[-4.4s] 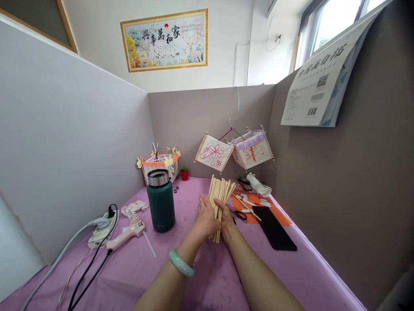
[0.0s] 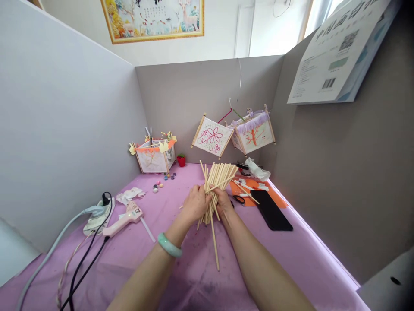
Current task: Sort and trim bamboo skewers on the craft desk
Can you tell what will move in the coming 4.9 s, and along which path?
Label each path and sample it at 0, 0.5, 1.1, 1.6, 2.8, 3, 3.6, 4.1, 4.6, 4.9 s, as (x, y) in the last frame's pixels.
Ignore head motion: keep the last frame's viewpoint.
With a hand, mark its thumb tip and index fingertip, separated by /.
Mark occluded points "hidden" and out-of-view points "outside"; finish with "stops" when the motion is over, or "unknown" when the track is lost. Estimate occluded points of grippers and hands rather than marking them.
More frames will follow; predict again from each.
bundle of bamboo skewers: (214, 192) (204, 175) (199, 187) (195, 186) (191, 217) (190, 209) (186, 186) (191, 195) stops
left hand: (209, 195)/(206, 192) (199, 188)/(202, 170) (197, 193)/(195, 174) (201, 198)/(193, 175) unknown
right hand: (209, 187)/(209, 184) (198, 176)/(202, 165) (192, 188)/(197, 177) (190, 193)/(195, 177) (180, 180)/(188, 182) (177, 173)/(187, 169) (183, 187)/(188, 174) (190, 188)/(192, 185) (191, 191)/(192, 187) (193, 191)/(194, 186)

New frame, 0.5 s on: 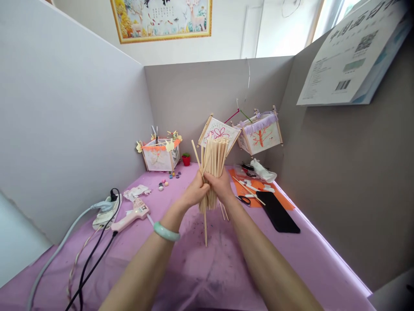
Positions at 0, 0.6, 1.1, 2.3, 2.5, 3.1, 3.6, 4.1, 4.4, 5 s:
bundle of bamboo skewers: (212, 175) (207, 186) (203, 185) (197, 216) (196, 208) (194, 185) (197, 194) (199, 198) (199, 196) (198, 188)
left hand: (207, 187)/(209, 169) (205, 192)/(203, 173) (209, 197)/(201, 174) unknown
right hand: (206, 175)/(210, 164) (200, 187)/(205, 176) (198, 192)/(202, 176) (187, 179)/(195, 181) (185, 172)/(194, 168) (191, 186)/(196, 173) (197, 187)/(199, 184) (199, 190)/(199, 186) (201, 190)/(201, 185) (198, 185)/(201, 178)

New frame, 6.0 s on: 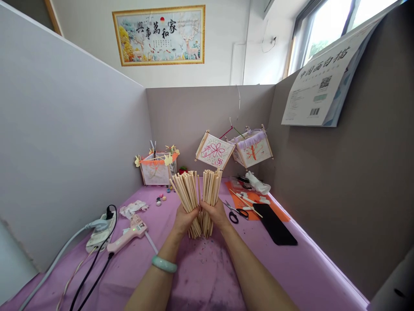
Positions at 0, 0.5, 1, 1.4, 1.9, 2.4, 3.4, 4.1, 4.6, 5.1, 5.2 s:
bundle of bamboo skewers: (198, 204) (198, 204) (196, 205) (199, 205) (201, 201) (200, 197) (194, 219) (201, 227) (195, 216) stops
left hand: (201, 206)/(198, 200) (204, 208)/(200, 202) (202, 210)/(199, 205) (201, 211)/(197, 203) (200, 206)/(195, 203) (194, 206)/(193, 201) (187, 214)/(185, 206) (191, 220)/(187, 207) (166, 169)/(164, 164) (171, 164)/(167, 164) (170, 164)/(166, 164)
right hand: (201, 202)/(202, 196) (202, 202)/(203, 195) (204, 202)/(205, 200) (208, 198)/(210, 198) (203, 199)/(206, 199) (198, 196)/(199, 195) (202, 214)/(202, 210) (209, 212)/(210, 212) (212, 211)/(213, 215) (215, 209)/(216, 212) (215, 206)/(215, 210)

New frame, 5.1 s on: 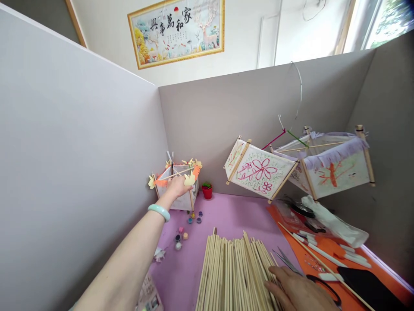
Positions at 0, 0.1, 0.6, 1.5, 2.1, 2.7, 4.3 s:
red cloth: hidden hidden hidden (176, 205) (176, 205) (176, 206) (218, 240)
green leafy sprig: hidden hidden hidden hidden (198, 212) (223, 214) (223, 214)
brown wood piece: hidden hidden hidden hidden (203, 199) (237, 206) (237, 206)
left hand: (192, 186)/(186, 184) (191, 186)/(186, 184) (189, 175)/(185, 172) (189, 174)/(184, 169) stops
right hand: (271, 280)/(271, 282) (271, 276)/(269, 276) (236, 242)/(238, 244) (186, 204)/(190, 200) (209, 208)/(207, 207) (177, 216)/(178, 212) (240, 248)/(235, 244)

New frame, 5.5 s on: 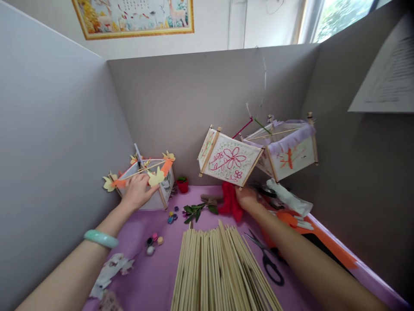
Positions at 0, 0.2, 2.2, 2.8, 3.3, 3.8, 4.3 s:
paper lantern with orange trim and yellow butterflies: (146, 184) (145, 184) (153, 177) (151, 177) (149, 183) stops
left hand: (159, 186)/(152, 184) (157, 180)/(149, 187) (155, 163)/(150, 165) (153, 165)/(147, 168) (161, 177)/(150, 183) (162, 179)/(150, 186) (157, 179)/(154, 175)

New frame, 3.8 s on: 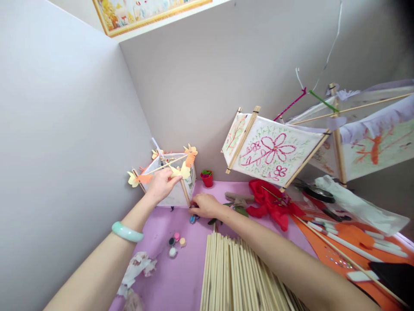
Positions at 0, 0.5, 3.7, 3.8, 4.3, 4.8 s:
left hand: (182, 175)/(170, 182) (176, 174)/(174, 169) unknown

